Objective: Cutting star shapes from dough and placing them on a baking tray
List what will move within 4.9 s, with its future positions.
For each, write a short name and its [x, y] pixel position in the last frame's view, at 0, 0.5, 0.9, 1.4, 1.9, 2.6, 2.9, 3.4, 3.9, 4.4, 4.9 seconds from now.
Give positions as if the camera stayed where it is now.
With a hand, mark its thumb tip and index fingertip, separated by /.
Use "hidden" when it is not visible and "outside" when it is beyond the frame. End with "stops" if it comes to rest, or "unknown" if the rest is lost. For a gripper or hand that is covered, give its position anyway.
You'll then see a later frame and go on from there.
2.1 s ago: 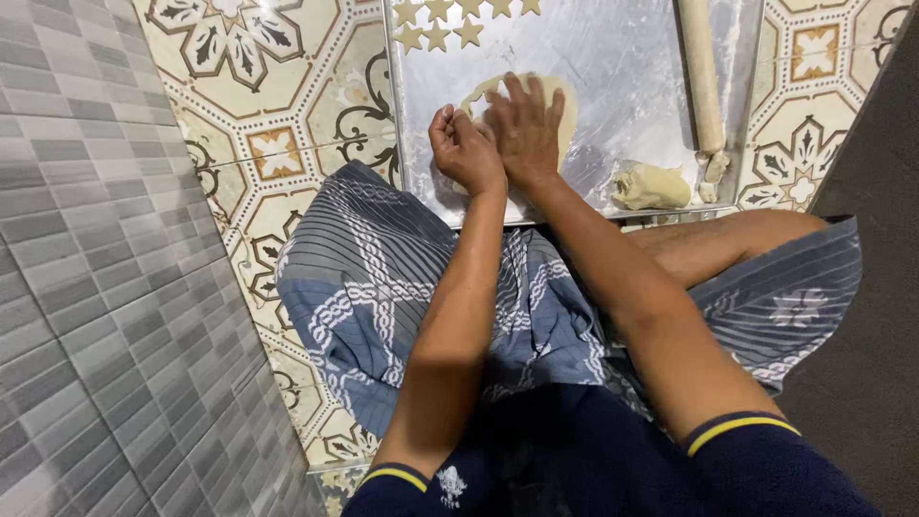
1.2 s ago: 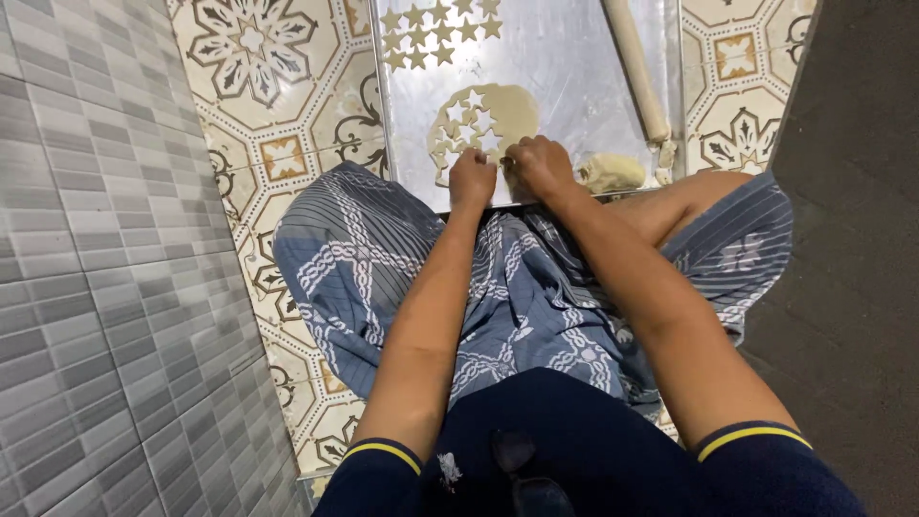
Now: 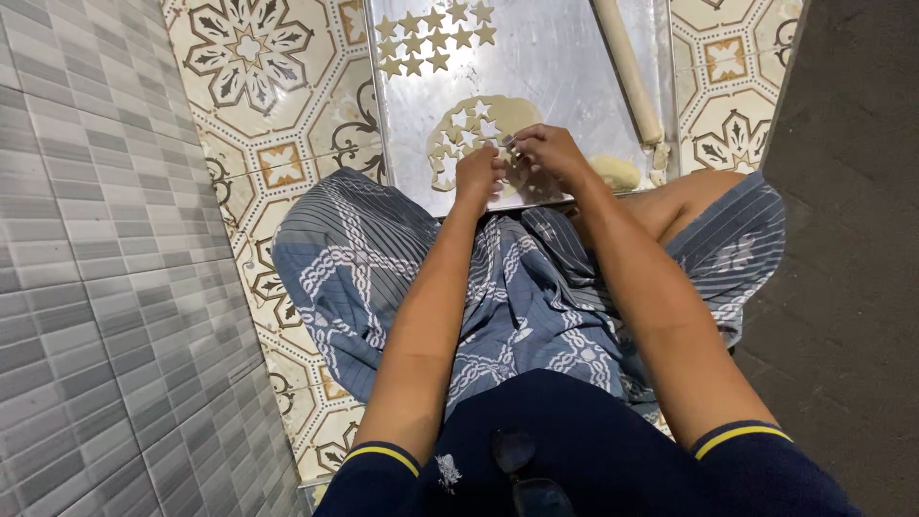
metal star cookie cutter: [510, 145] [517, 143] [529, 130] [485, 138] [449, 33] outside outside [514, 56] [532, 151] [523, 130] [514, 143]
dough star: hidden hidden [501, 146] [496, 133] [464, 71] [453, 57] stops
left hand: [494, 146]/[499, 153] [499, 140]/[500, 141] [490, 141]/[488, 132] [488, 136]/[484, 120] [468, 134]/[466, 126] [478, 125]/[477, 122] [477, 126]/[477, 122] [487, 126]/[479, 124] [489, 156]/[482, 147] [494, 149]/[491, 138] [500, 159]/[490, 149]
right hand: [516, 145]/[516, 137] [508, 160]/[505, 150] [518, 151]/[516, 140] [504, 149]/[512, 121] [480, 82]/[490, 66] [463, 72]/[466, 60] [468, 67]/[469, 59] [531, 113]/[538, 104] [538, 177]/[546, 149] [531, 155]/[533, 139] [540, 135]/[540, 119]

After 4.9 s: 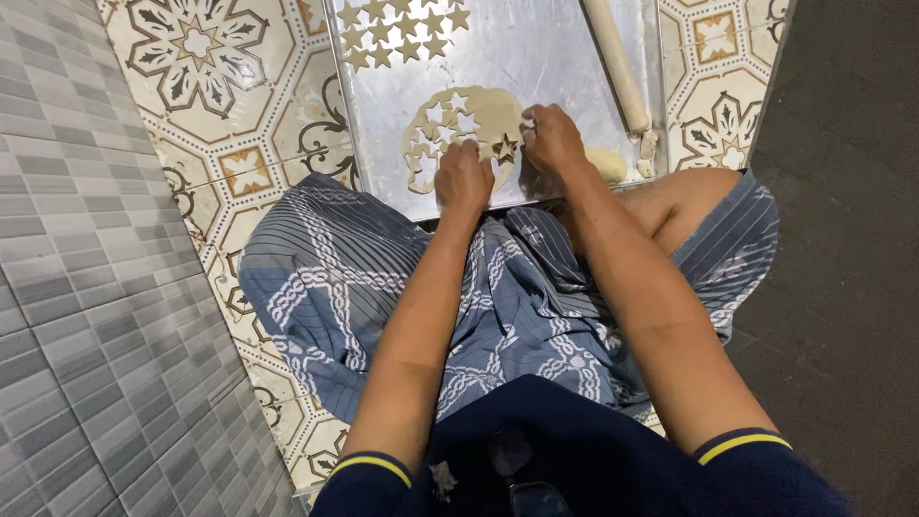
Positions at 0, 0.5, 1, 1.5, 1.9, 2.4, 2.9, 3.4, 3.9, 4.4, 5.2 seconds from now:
metal star cookie cutter: [504, 148] [504, 148] [504, 148] [476, 182] [476, 178] [477, 177] [478, 174] [480, 177] [479, 178] [481, 167] hidden
left hand: [486, 162]/[475, 152] [504, 197]/[476, 171] [453, 183]/[450, 167] [460, 183]/[452, 164] [460, 182]/[453, 166] [463, 170]/[462, 165] [467, 171]/[466, 163] [470, 180]/[474, 174] [464, 173]/[466, 164] [461, 158]/[460, 164] [386, 117]/[383, 111]
right hand: [527, 134]/[526, 118] [516, 134]/[529, 116] [515, 173]/[516, 172] [494, 176]/[490, 159] [493, 176]/[488, 160] [493, 177]/[487, 160] [493, 179]/[488, 161] [495, 181]/[486, 161] [494, 180]/[483, 160] [487, 138]/[487, 119] [428, 112]/[445, 73]

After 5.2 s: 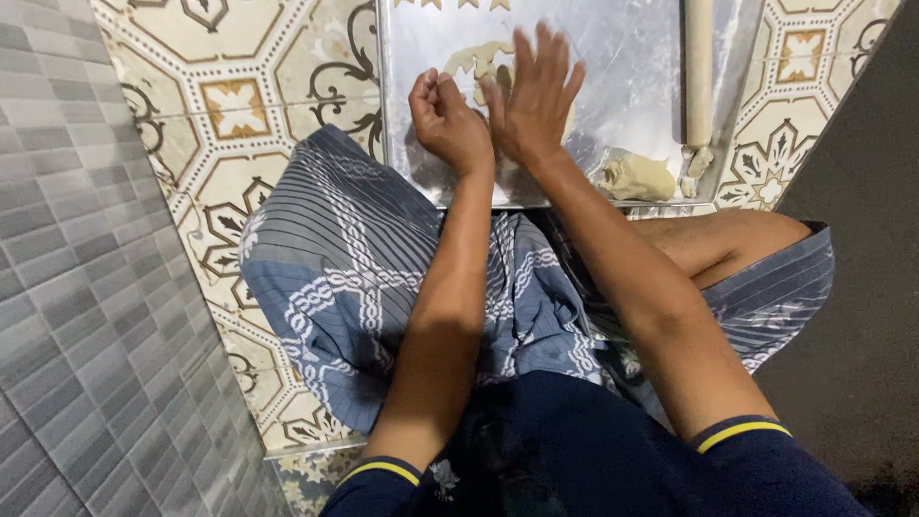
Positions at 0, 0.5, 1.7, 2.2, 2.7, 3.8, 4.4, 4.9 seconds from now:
metal star cookie cutter: hidden hidden hidden [535, 161] [532, 159] [550, 143] stops
left hand: [442, 80]/[436, 70] [442, 88]/[437, 78] [448, 117]/[442, 105] [506, 137]/[493, 127] [509, 140]/[493, 133] [546, 134]/[536, 134] [524, 137]/[518, 133] [530, 145]/[530, 144]
right hand: [486, 77]/[521, 32] [479, 93]/[507, 47] [493, 107]/[514, 66] [540, 162]/[542, 146] [528, 163]/[534, 150] [555, 137]/[554, 118] [551, 137]/[551, 132] [553, 139]/[549, 132]

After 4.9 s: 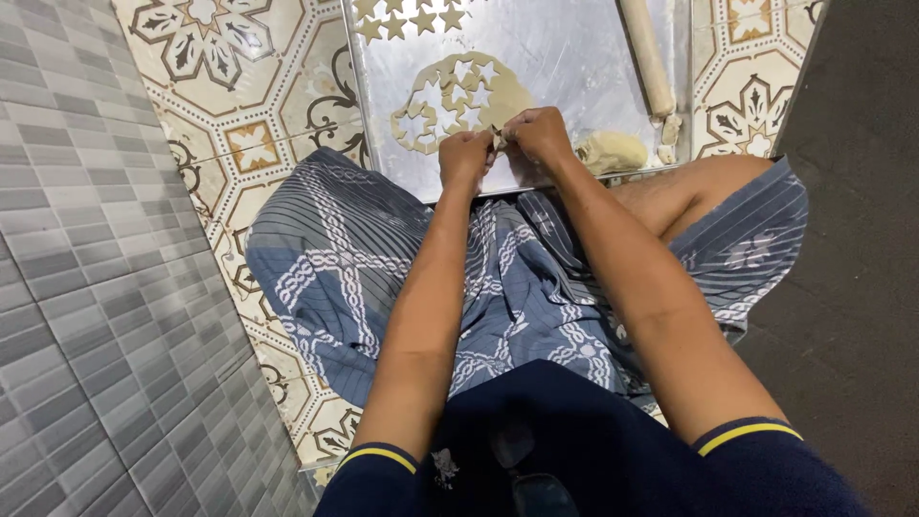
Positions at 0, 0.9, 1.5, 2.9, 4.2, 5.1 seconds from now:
metal star cookie cutter: [497, 136] [498, 140] [495, 127] [477, 127] stops
dough star: hidden hidden [506, 129] [542, 46] [455, 22] [454, 26]
left hand: [488, 141]/[490, 141] [488, 141]/[489, 139] [491, 123]/[488, 116] [477, 136]/[483, 119] [471, 133]/[469, 122] [473, 134]/[470, 123]
right hand: [509, 133]/[505, 129] [515, 122]/[513, 128] [520, 107]/[510, 117] [556, 79]/[562, 72] [461, 36]/[458, 29] [467, 37]/[461, 23]

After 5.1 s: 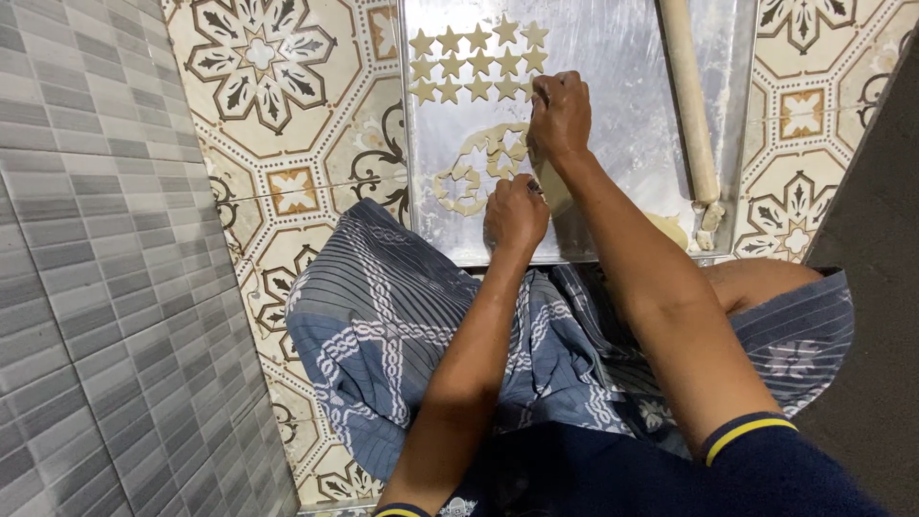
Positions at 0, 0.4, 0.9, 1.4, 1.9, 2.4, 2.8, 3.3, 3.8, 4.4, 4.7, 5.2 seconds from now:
metal star cookie cutter: [534, 185] [535, 184] [535, 188] [536, 185] [535, 186] [535, 183] [535, 181] [533, 178] [536, 175] [539, 176] [545, 185] [560, 189]
left hand: [533, 195]/[530, 181] [534, 196]/[529, 181] [533, 193]/[532, 183] [535, 192]/[532, 182] [534, 193]/[531, 181] [533, 189]/[530, 178] [534, 188]/[531, 177] [533, 186]/[530, 177] [535, 184]/[533, 173] [543, 181]/[542, 173] [550, 193]/[546, 176] [552, 204]/[543, 185]
right hand: [540, 96]/[537, 83] [544, 92]/[536, 66] [547, 96]/[544, 67] [541, 92]/[531, 67] [533, 81]/[530, 63] [538, 78]/[537, 51] [539, 74]/[534, 49] [538, 61]/[530, 41] [508, 32]/[510, 23] [586, 120]/[580, 92] [567, 190]/[567, 170] [581, 184]/[573, 183]

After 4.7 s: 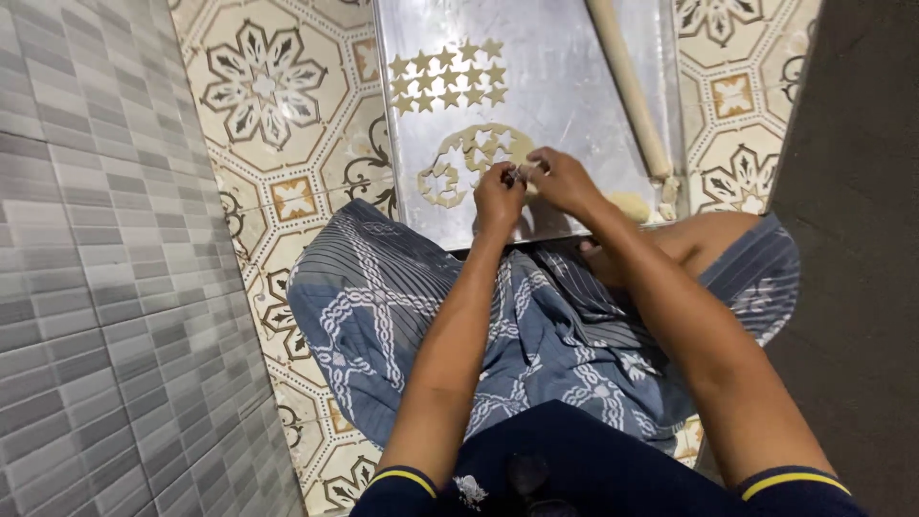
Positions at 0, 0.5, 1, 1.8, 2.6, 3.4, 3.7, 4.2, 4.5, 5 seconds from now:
metal star cookie cutter: [513, 175] [527, 178] [526, 168] [533, 164] [527, 175] [517, 183] stops
left hand: [518, 182]/[513, 168] [521, 190]/[512, 177] [531, 180]/[522, 169] [522, 178]/[524, 173] [497, 201]/[495, 197] [499, 196]/[494, 193] [495, 194]/[493, 189] [503, 194]/[501, 188] [504, 192]/[503, 186] [496, 185]/[494, 181]
right hand: [531, 176]/[530, 161] [544, 172]/[538, 173] [538, 170]/[530, 171] [534, 174]/[535, 158] [533, 182]/[532, 166] [524, 188]/[524, 175] [525, 184]/[524, 171] [529, 180]/[528, 172] [530, 180]/[529, 176] [531, 183]/[534, 184]

